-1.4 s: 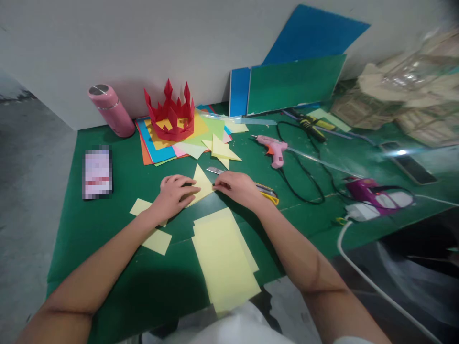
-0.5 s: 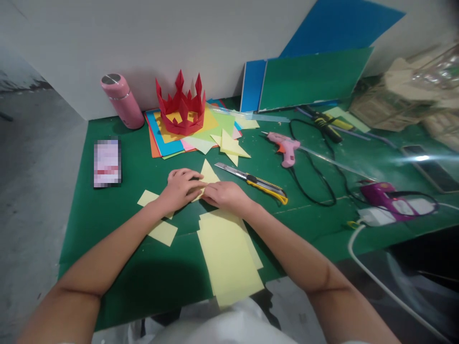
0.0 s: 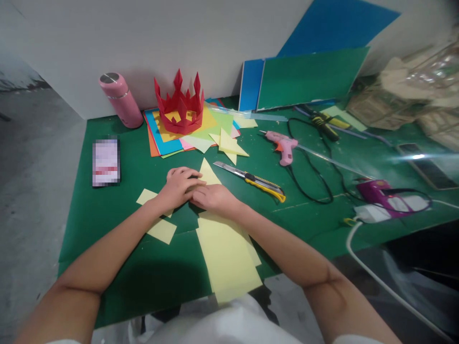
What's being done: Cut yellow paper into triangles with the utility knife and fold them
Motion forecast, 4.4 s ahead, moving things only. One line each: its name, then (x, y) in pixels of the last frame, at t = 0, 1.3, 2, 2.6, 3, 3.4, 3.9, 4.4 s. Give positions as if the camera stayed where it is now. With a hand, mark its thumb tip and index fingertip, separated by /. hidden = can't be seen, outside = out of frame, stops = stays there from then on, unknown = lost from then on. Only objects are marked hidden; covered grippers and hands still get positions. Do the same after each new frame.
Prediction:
yellow utility knife: (250, 179) (245, 171) (246, 175) (245, 174) (246, 175) (246, 175) (243, 176) (242, 177)
left hand: (195, 187)/(207, 185) (204, 194)/(207, 181) (202, 190)/(206, 186) (198, 184)/(206, 184) stops
right hand: (192, 198)/(193, 197) (243, 175)/(238, 168) (233, 178)/(224, 175) (233, 179)/(223, 179) (235, 181)/(225, 180) (233, 181)/(223, 181) stops

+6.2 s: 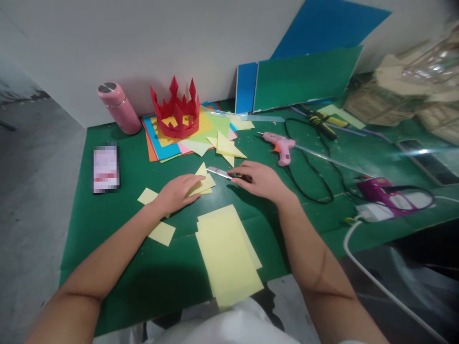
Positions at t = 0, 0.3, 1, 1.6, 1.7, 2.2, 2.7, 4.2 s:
yellow utility knife: (240, 177) (247, 182) (255, 188) stops
folded yellow paper triangle: (204, 179) (205, 174) (192, 174) (234, 144) stops
stack of yellow paper sheets: (229, 254) (229, 254) (229, 254) (229, 254) (229, 254) (229, 256) (219, 240) (219, 235)
small yellow paper strip: (206, 190) (197, 187) (169, 175) (179, 191) (175, 204) (175, 215) (165, 214) (153, 202)
small yellow paper strip: (148, 198) (148, 198) (148, 198) (148, 198) (148, 198) (147, 196) (156, 215) (144, 202)
small yellow paper strip: (161, 233) (161, 233) (161, 233) (161, 233) (161, 233) (160, 234) (161, 221) (135, 206)
left hand: (201, 194)/(205, 179) (196, 184)/(200, 180) (182, 170)/(172, 158) (169, 188)/(171, 192) (167, 212)/(165, 205) (166, 240)/(188, 200) (159, 216)/(162, 215) (154, 154)/(144, 145)
right hand: (232, 178)/(228, 173) (218, 187)/(210, 166) (213, 194)/(205, 192) (239, 161)/(237, 153) (239, 161)/(241, 149) (224, 239)/(208, 209) (214, 217)/(208, 204) (219, 229)/(209, 198)

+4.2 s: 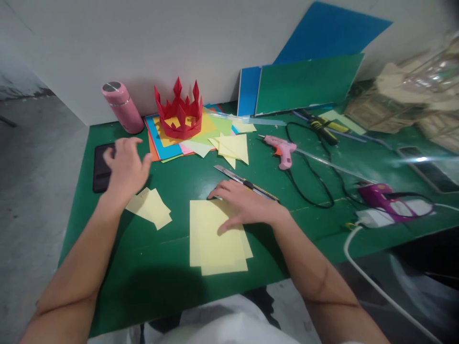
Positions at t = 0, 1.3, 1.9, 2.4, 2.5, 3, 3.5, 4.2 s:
left hand: (155, 154)/(146, 144) (203, 181)/(190, 166) (197, 171)/(196, 175) (203, 178)/(196, 173) (204, 179)/(195, 173) (203, 182)/(193, 176) (204, 183)/(200, 180) (205, 187)/(208, 180)
right hand: (218, 230)/(209, 199) (216, 176)/(224, 178) (212, 185)/(209, 189) (216, 176)/(211, 175) (212, 178)/(210, 182) (208, 185)/(218, 188) (208, 186)/(219, 187) (212, 178)/(211, 180)

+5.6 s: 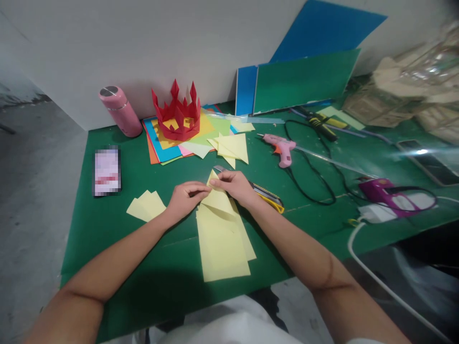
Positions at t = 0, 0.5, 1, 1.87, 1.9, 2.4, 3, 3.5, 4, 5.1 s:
yellow paper sheet: (217, 198) (218, 198) (217, 199) (216, 204) (216, 204) (215, 204) (215, 205) (216, 200) (206, 187) (201, 184)
left hand: (207, 192)/(211, 191) (208, 192)/(209, 188) (207, 192)/(211, 187) (207, 197)/(216, 186) (207, 197)/(217, 186) (207, 199)/(219, 185) (206, 198)/(219, 185) (208, 194)/(212, 171) (196, 183)/(194, 159) (188, 170)/(186, 168)
right hand: (208, 183)/(214, 185) (209, 182)/(214, 184) (211, 176)/(213, 182) (213, 174)/(211, 177) (214, 174)/(212, 177) (213, 174)/(215, 179) (213, 174)/(215, 179) (210, 178)/(213, 182) stops

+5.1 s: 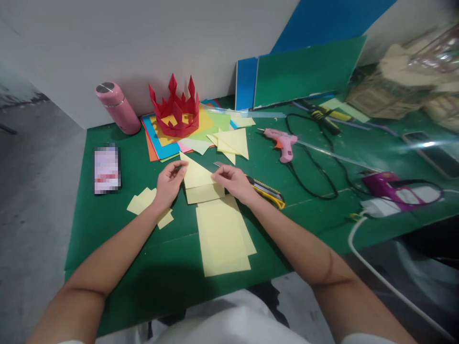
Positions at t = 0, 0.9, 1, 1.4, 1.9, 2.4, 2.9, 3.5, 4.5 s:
yellow paper sheet: (200, 181) (209, 183) (209, 183) (209, 183) (209, 183) (208, 183) (208, 183) (217, 197) (206, 188)
left hand: (187, 167)/(185, 164) (200, 182)/(199, 166) (200, 182)/(199, 165) (200, 182)/(199, 166) (200, 183)/(200, 166) (201, 183)/(200, 165) (201, 184)/(201, 165) (208, 196)/(212, 171) (197, 184)/(196, 155)
right hand: (209, 174)/(217, 179) (208, 184)/(209, 181) (208, 184)/(208, 182) (208, 185)/(209, 182) (208, 184)/(209, 182) (208, 185)/(209, 182) (207, 184)/(209, 184) (209, 177)/(214, 181) (211, 178)/(217, 181)

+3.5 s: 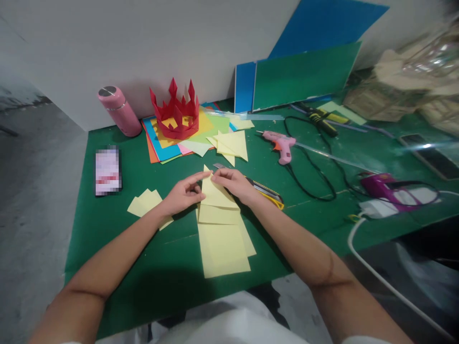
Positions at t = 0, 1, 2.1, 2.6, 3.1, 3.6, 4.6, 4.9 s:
yellow paper sheet: (217, 198) (206, 189) (207, 173) (214, 179) (201, 191) (203, 185) stops
left hand: (208, 197)/(212, 172) (197, 185)/(196, 157) (196, 176)/(180, 150) (186, 169)/(182, 161) (198, 184)/(202, 183) (198, 186)/(203, 185) stops
right hand: (209, 178)/(214, 182) (211, 179)/(216, 183) (219, 174)/(216, 164) (215, 178)/(214, 177) (215, 191)/(207, 195) (213, 191)/(211, 195) (208, 186)/(214, 185) (209, 187)/(212, 180)

